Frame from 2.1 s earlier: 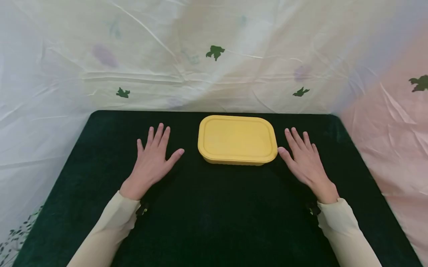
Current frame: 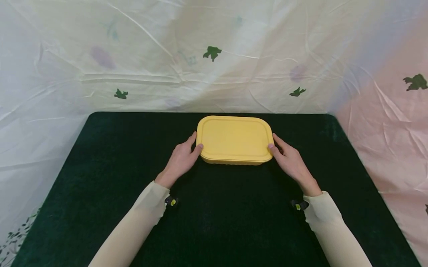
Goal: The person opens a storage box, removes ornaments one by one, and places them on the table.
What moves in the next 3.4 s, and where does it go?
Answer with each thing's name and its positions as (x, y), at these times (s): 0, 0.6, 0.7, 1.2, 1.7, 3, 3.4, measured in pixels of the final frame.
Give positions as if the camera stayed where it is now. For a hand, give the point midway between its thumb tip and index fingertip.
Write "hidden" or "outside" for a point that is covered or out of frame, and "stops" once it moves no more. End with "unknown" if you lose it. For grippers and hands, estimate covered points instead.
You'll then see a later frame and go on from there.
yellow plastic box lid: (235, 139) (236, 138) (236, 138) (235, 138) (236, 135) (229, 138) (223, 140)
left hand: (199, 137) (200, 137) (200, 136) (200, 136) (198, 132) (185, 134) (177, 136)

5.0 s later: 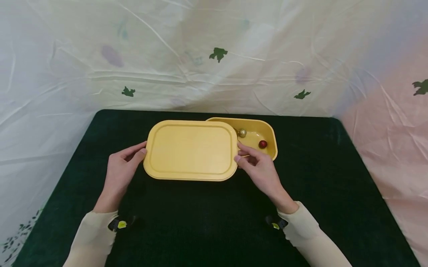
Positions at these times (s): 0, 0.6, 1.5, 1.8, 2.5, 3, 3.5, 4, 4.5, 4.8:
yellow plastic box lid: (191, 150) (175, 149) (152, 151) (149, 152) (144, 154) (144, 155) (144, 157) stops
left hand: (147, 144) (129, 145) (108, 146) (106, 146) (105, 151) (106, 152) (107, 154) (108, 155) stops
right hand: (236, 150) (221, 149) (197, 153) (192, 154) (185, 156) (183, 157) stops

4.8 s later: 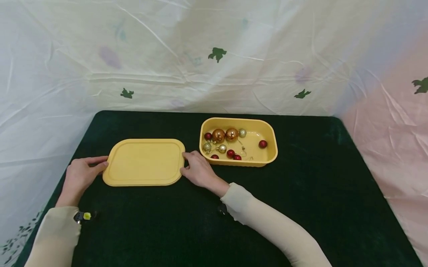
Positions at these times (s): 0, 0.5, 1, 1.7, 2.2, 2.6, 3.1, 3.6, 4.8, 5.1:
small shiny red ball ornament: (231, 154) (231, 154) (231, 154) (231, 154) (231, 154) (231, 154) (231, 154) (230, 153) (243, 142) (250, 143)
left hand: (107, 159) (112, 149) (142, 143) (189, 147) (203, 147) (206, 144) (207, 144) unknown
right hand: (182, 161) (180, 169) (194, 169) (226, 157) (231, 149) (230, 148) (229, 149) (227, 152) (242, 140) (249, 142)

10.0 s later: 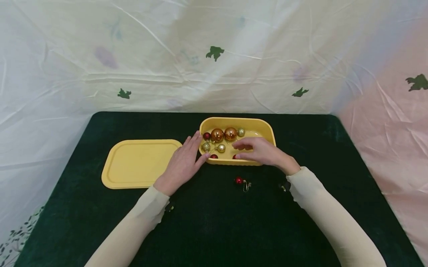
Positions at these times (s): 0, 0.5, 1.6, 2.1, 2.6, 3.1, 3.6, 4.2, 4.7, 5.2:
small shiny red ball ornament: (236, 157) (236, 156) (241, 147) (253, 148) (261, 158) (263, 169) (260, 175) (256, 177) (252, 178) (252, 177)
right hand: (234, 151) (234, 155) (241, 146) (254, 147) (263, 156) (265, 167) (261, 174) (257, 177) (253, 178) (252, 176)

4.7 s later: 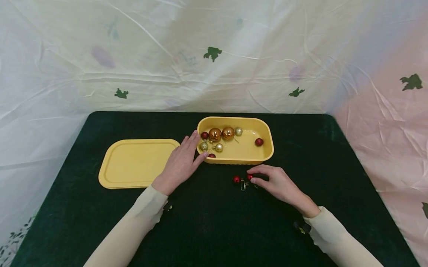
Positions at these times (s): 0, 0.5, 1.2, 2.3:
right hand: (251, 177) (250, 175) (255, 174) (248, 153)

